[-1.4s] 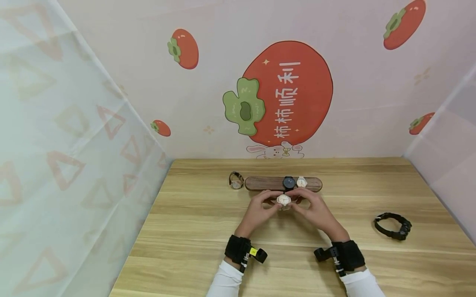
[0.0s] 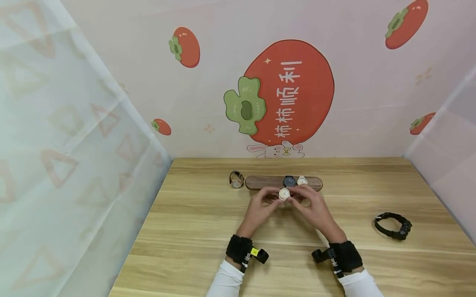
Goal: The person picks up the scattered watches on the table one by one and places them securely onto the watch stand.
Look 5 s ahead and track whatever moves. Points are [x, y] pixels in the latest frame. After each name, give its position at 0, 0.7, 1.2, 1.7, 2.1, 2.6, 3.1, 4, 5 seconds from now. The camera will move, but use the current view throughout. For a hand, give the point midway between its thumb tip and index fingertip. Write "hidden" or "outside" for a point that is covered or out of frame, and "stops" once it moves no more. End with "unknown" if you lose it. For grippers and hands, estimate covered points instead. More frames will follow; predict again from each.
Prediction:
cream watch: [284, 195] [285, 198] [286, 199] [286, 200] [287, 200] [294, 197] [304, 196] [324, 192] [325, 184]
left hand: [279, 197] [282, 198] [282, 200] [281, 200] [279, 199] [263, 189] [253, 183] stops
right hand: [285, 196] [284, 198] [283, 199] [283, 201] [283, 200] [291, 198] [301, 196] [322, 193] [323, 184]

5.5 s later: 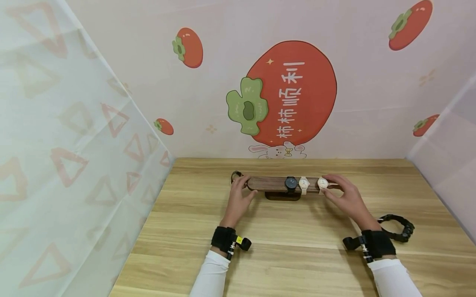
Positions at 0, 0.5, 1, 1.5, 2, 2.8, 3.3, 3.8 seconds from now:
left hand: [251, 184] [251, 184] [251, 184] [251, 184] [251, 184] [250, 184] [243, 183] [238, 181]
right hand: [321, 184] [318, 185] [316, 184] stops

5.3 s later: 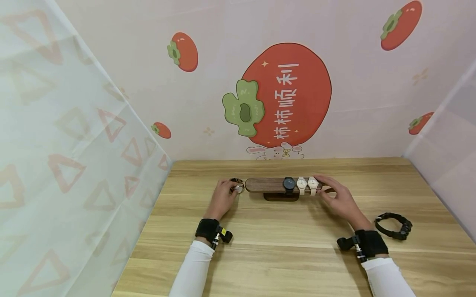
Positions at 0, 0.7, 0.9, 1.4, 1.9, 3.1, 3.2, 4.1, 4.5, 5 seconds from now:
white-faced watch with dark strap: [237, 186] [236, 188] [235, 187] [235, 185] [236, 185] [238, 186] [238, 186] [246, 185] stops
left hand: [235, 188] [233, 186] [233, 184] [232, 184] [234, 186] [238, 186] [238, 186] [244, 185] [246, 185] unknown

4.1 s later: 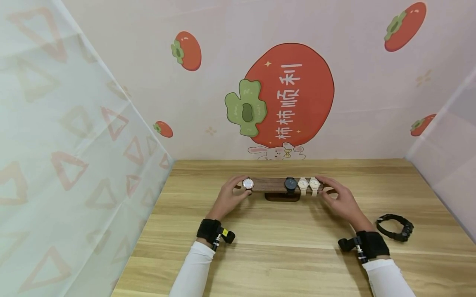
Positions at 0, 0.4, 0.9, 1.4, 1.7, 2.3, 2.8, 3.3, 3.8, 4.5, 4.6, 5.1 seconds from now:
white-faced watch with dark strap: [248, 185] [249, 185] [250, 185] [251, 184] [251, 184] [251, 184] [252, 184] [253, 184] [258, 184] [266, 184] stops

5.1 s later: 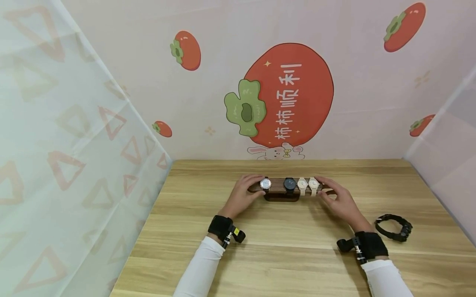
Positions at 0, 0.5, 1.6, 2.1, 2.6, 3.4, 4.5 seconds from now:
white-faced watch with dark strap: [266, 185] [266, 184] [276, 184] stops
left hand: [262, 186] [263, 186] [273, 186] [271, 185] [263, 186] [271, 200] [293, 210]
right hand: [314, 185] [314, 185] [315, 185] [315, 185] [316, 186] [340, 199] [395, 224]

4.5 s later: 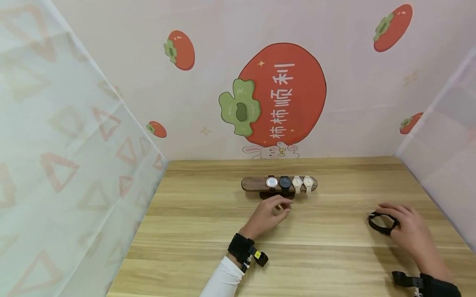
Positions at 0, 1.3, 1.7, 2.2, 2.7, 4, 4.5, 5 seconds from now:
chunky black sports watch: [385, 223] [358, 217] [341, 214] [318, 212] [300, 210] [291, 204] [287, 201] [284, 198]
left hand: [289, 208] [293, 213] [292, 212] [293, 212] [291, 209] [283, 205] [280, 204] [279, 200]
right hand: [387, 219] [357, 220] [339, 214] [315, 210] [297, 204] [289, 205] [290, 201] [289, 200]

